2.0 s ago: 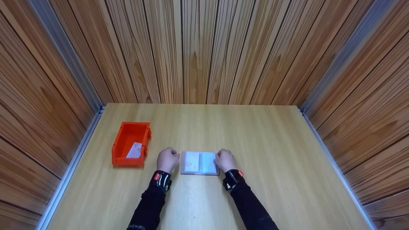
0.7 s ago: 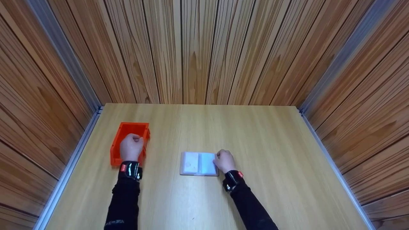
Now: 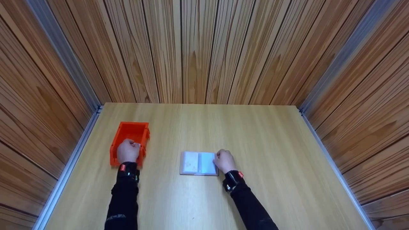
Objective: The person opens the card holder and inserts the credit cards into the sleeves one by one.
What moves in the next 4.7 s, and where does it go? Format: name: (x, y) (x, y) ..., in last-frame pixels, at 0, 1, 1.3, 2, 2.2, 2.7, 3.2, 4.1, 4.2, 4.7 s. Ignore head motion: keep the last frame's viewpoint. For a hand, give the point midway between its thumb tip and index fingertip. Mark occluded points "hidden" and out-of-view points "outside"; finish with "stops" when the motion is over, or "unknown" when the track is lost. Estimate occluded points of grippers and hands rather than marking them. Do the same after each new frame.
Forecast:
left hand: (138, 144) (136, 151) (137, 152) (137, 152) (138, 152) (138, 152) (137, 152) (136, 149) (135, 149) (129, 141)

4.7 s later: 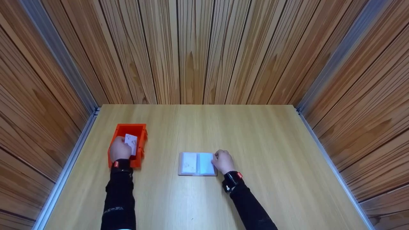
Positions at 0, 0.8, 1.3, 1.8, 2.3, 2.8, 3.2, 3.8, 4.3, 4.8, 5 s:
white credit card: (130, 144) (128, 133) (130, 129) (149, 132) (166, 140) (177, 147) (182, 151) (190, 160) (192, 162) stops
left hand: (127, 143) (125, 131) (127, 127) (146, 130) (163, 137) (174, 145) (179, 150) (188, 157) (190, 160) stops

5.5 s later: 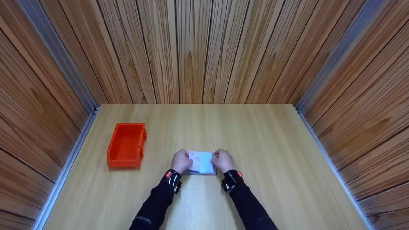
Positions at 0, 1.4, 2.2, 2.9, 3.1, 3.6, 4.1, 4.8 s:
white credit card: (194, 161) (200, 161) (204, 162) stops
left hand: (192, 161) (197, 161) (200, 161) (201, 163) (201, 163) (200, 161) (188, 154) (181, 159)

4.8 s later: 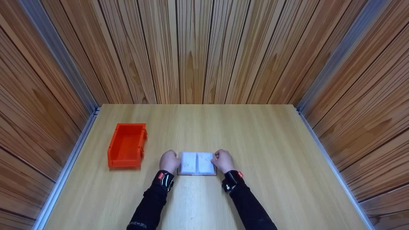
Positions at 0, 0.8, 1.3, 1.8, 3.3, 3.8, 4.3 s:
left hand: (181, 159) (182, 162) (183, 160) (187, 157) (206, 155) (206, 160) (206, 162)

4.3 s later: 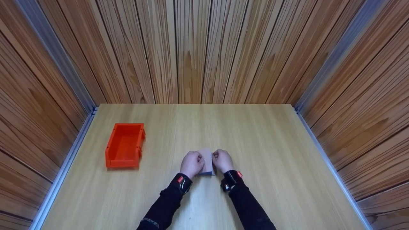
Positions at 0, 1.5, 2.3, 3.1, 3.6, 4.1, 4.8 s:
right hand: (217, 156) (225, 154) (229, 161) (228, 164) (224, 161) (218, 159) (212, 161)

